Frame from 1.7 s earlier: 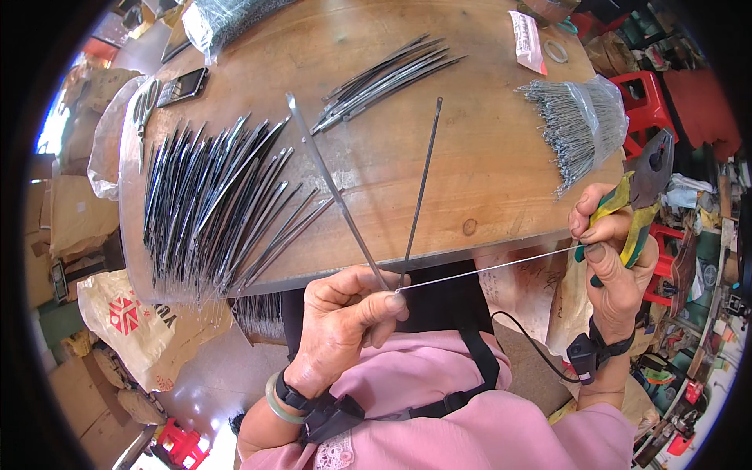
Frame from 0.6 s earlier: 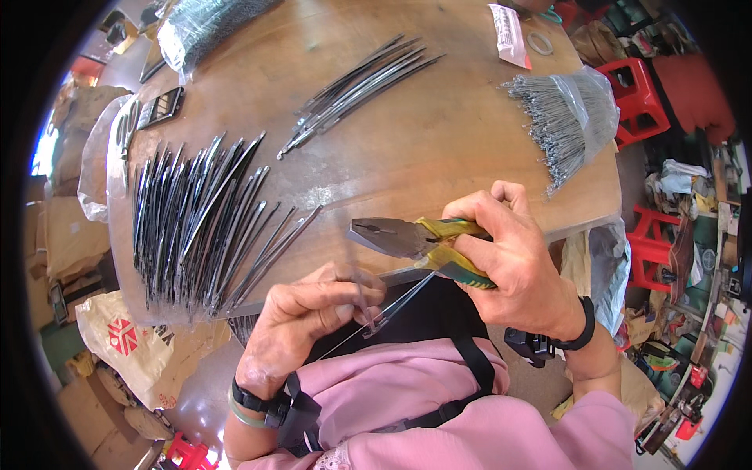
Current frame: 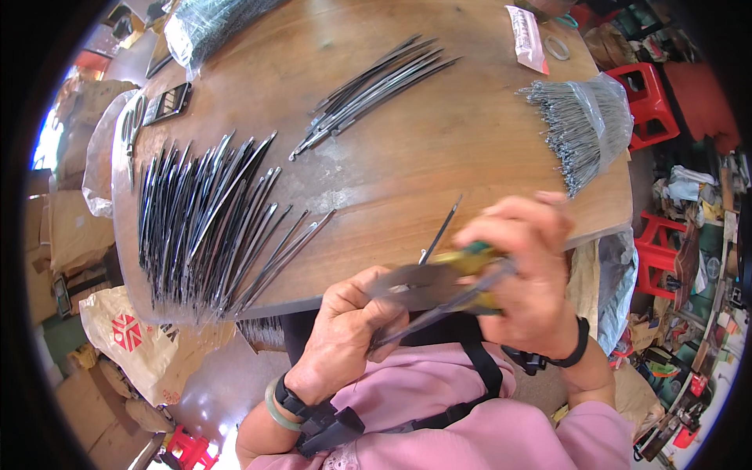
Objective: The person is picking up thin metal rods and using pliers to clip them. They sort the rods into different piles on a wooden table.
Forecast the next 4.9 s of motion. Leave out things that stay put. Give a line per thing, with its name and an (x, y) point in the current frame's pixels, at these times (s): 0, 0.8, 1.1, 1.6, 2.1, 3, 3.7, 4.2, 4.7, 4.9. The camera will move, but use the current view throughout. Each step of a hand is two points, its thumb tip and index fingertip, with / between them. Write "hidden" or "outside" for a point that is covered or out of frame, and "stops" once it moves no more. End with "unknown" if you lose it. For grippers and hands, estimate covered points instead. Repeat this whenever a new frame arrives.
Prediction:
yellow and green pliers: (447, 280) (462, 221) (497, 272) (440, 296) (499, 230) (600, 145) (530, 146) (605, 109) (626, 168) (636, 209)
hinged dark metal rod: (444, 308) (398, 256) (426, 284) (446, 308) (277, 205) hidden hidden hidden hidden hidden
hinged dark metal rod: hidden hidden hidden hidden hidden hidden hidden (366, 141) (372, 190) (357, 206)
thin silver wire: hidden hidden hidden hidden hidden hidden hidden hidden (534, 209) (522, 229)
left hand: (404, 290)/(416, 294) (430, 303)/(436, 302) (396, 291)/(399, 290) (385, 288)/(380, 286) (223, 245)/(213, 230) (343, 120)/(328, 68) (346, 147)/(339, 141) (300, 194)/(308, 181) (334, 267)/(342, 264) (310, 303)/(317, 299)
right hand: (484, 283)/(480, 269) (450, 290)/(440, 282) (483, 316)/(484, 292) (453, 332)/(450, 302) (481, 281)/(488, 256) (589, 179)/(595, 168) (562, 172)/(565, 164) (603, 149)/(620, 137) (604, 206)/(601, 195) (623, 232)/(616, 217)

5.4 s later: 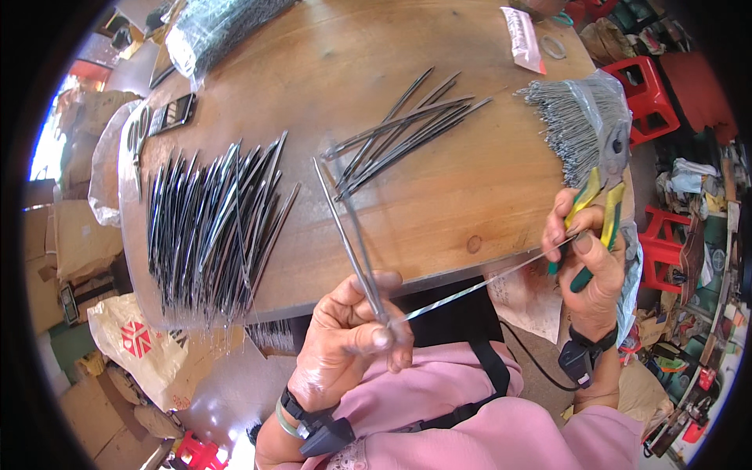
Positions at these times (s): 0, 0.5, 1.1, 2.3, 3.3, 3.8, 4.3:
yellow and green pliers: (600, 197) (621, 191) (438, 262) (475, 274) (533, 155) (637, 187) (634, 176)
hinged dark metal rod: (350, 241) (319, 235) (388, 233) (457, 300) (275, 213) stops
hinged dark metal rod: hidden hidden hidden hidden hidden (354, 153) (317, 209)
thin silver wire: (488, 282) (477, 278) (431, 306) hidden hidden hidden hidden
thin silver wire: hidden hidden hidden hidden hidden (530, 201) (495, 261)
left hand: (383, 334)/(390, 281) (392, 319)/(383, 327) (411, 342)/(408, 340) (387, 286)/(396, 282) (337, 213)/(321, 183) (296, 211)/(297, 206) (396, 307)/(398, 288)
right hand: (581, 244)/(572, 229) (581, 251)/(576, 229) (478, 285)/(473, 265) (475, 322)/(468, 285) (573, 188)/(571, 172) (591, 216)/(599, 205) (608, 227)/(598, 203)

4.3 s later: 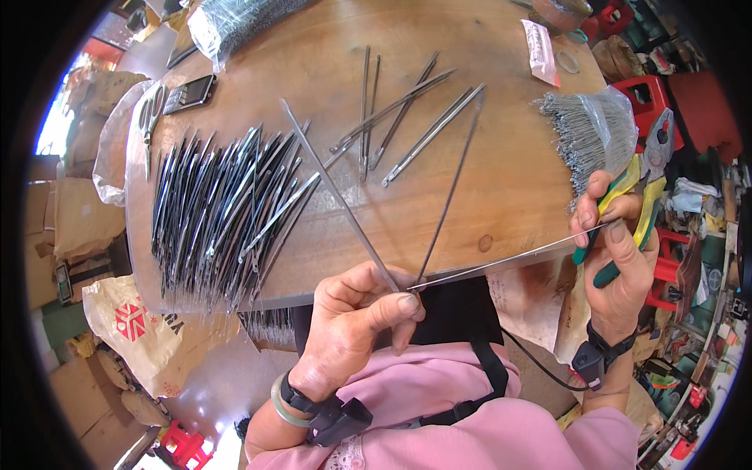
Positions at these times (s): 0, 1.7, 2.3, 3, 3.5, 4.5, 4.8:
yellow and green pliers: (639, 186) (490, 273) (434, 283) (570, 164) (565, 176) (652, 189) (613, 198)
hinged dark metal rod: (338, 197) (479, 288) (391, 283) (278, 180) (297, 171) stops
hinged dark metal rod: (432, 133) (432, 133) (432, 133) (432, 133) (433, 131) (406, 135) (342, 198)
thin silver wire: hidden hidden hidden hidden hidden (586, 211) (531, 248)
left hand: (411, 299)/(413, 280) (416, 280)/(413, 281) (379, 261)/(371, 268) (249, 214)/(249, 210) (382, 186)/(375, 167) (356, 225)/(365, 205) (424, 295)/(426, 268)
right hand: (614, 230)/(606, 209) (488, 322)/(491, 283) (456, 326)/(464, 294) (588, 191)/(589, 173) (585, 194)/(592, 188) (637, 212)/(629, 197) (598, 241)/(591, 214)

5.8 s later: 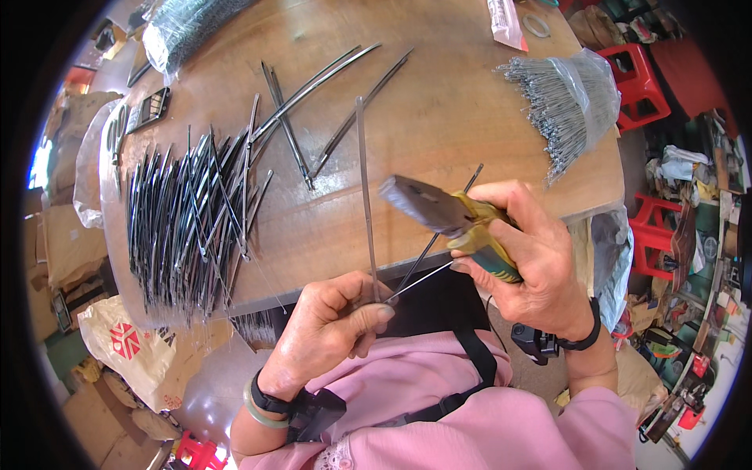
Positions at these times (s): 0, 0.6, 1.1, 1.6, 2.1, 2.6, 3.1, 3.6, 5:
yellow and green pliers: (468, 226) (419, 249) (405, 270) (485, 252) (454, 276) (395, 290) (273, 244) (283, 269) (558, 136)
hinged dark metal rod: (367, 200) (388, 283) (387, 324) (412, 292) (469, 304) (386, 291) (208, 212) (236, 240) (248, 194)
hinged dark metal rod: (309, 88) (309, 88) (309, 88) (309, 88) (309, 88) (309, 88) (309, 88) (309, 88) (287, 70)
thin silver wire: (421, 281) (381, 320) hidden hidden hidden hidden hidden hidden hidden
left hand: (391, 313)/(391, 310) (353, 293)/(377, 275) (391, 299)/(413, 299) (382, 290)/(386, 291) (384, 287)/(381, 283) (327, 296)/(327, 292) (208, 262)/(194, 252) (224, 290)/(216, 287) (241, 125)/(233, 125)
right hand: (466, 263)/(473, 239) (458, 271)/(449, 252) (456, 284)/(440, 268) (470, 297)/(472, 267) (458, 329)/(451, 287) (414, 332)/(398, 296) (298, 287)/(299, 261) (301, 304)/(297, 285) (568, 170)/(566, 151)

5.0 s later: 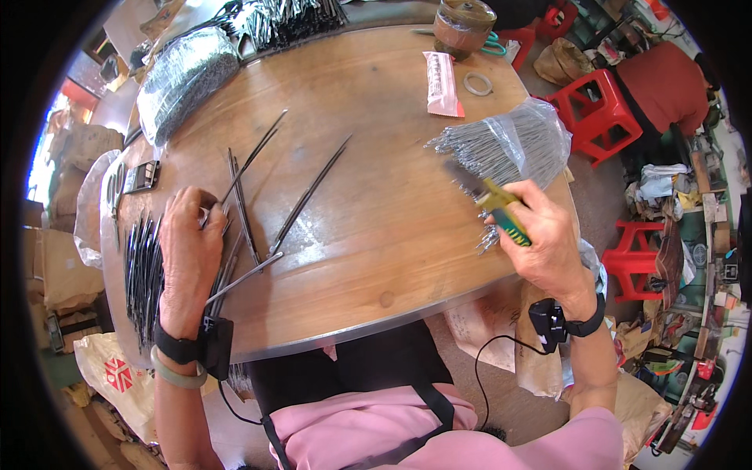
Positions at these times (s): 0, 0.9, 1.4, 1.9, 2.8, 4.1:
yellow and green pliers: (491, 200) (553, 261) (479, 261) (478, 295) (357, 327) (350, 331)
hinged dark metal rod: (249, 161) (205, 264) (280, 275) (278, 278) (306, 363) (244, 347)
thin silver wire: hidden (436, 270) (408, 309) (381, 344) (331, 379) hidden
left hand: (215, 208)/(209, 208) (206, 311)/(211, 287) (313, 373)/(325, 339) (326, 372)/(325, 358) (312, 379)/(328, 354) (251, 332)/(254, 333)
right hand: (504, 231)/(499, 214) (499, 285)/(503, 276) (494, 310)/(484, 299) (438, 325)/(438, 315) (390, 344)/(379, 331) (373, 362)/(373, 333)

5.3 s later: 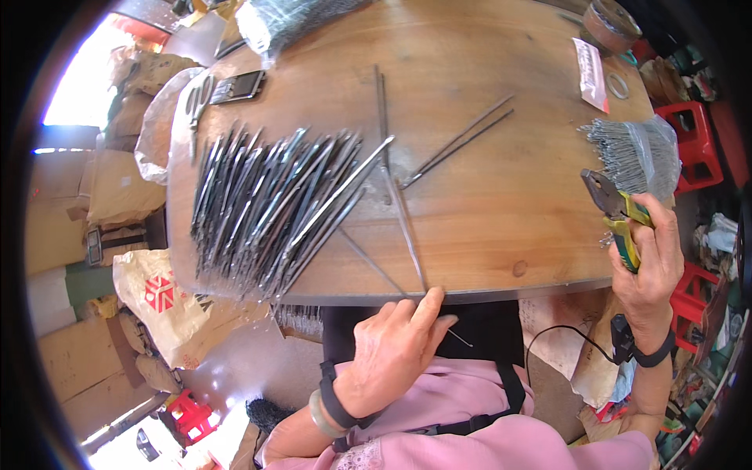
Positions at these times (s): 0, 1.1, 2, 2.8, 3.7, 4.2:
yellow and green pliers: (618, 215) (673, 250) (644, 260) (482, 300) (494, 322) (591, 226)
hinged dark metal rod: (383, 127) (412, 138) (351, 261) (432, 340) (498, 345) (289, 228)
thin silver wire: hidden (585, 258) (518, 315) (453, 343) hidden hidden
left hand: (438, 323)/(437, 289) (369, 188)/(360, 187) (444, 340)/(449, 322) (437, 335)/(459, 308) (434, 308)/(443, 306) (294, 243)/(302, 240)
right hand: (623, 239)/(634, 228) (631, 270)/(634, 264) (591, 309)/(593, 289) (516, 320)/(518, 306) (496, 353)/(497, 322) (594, 262)/(597, 238)

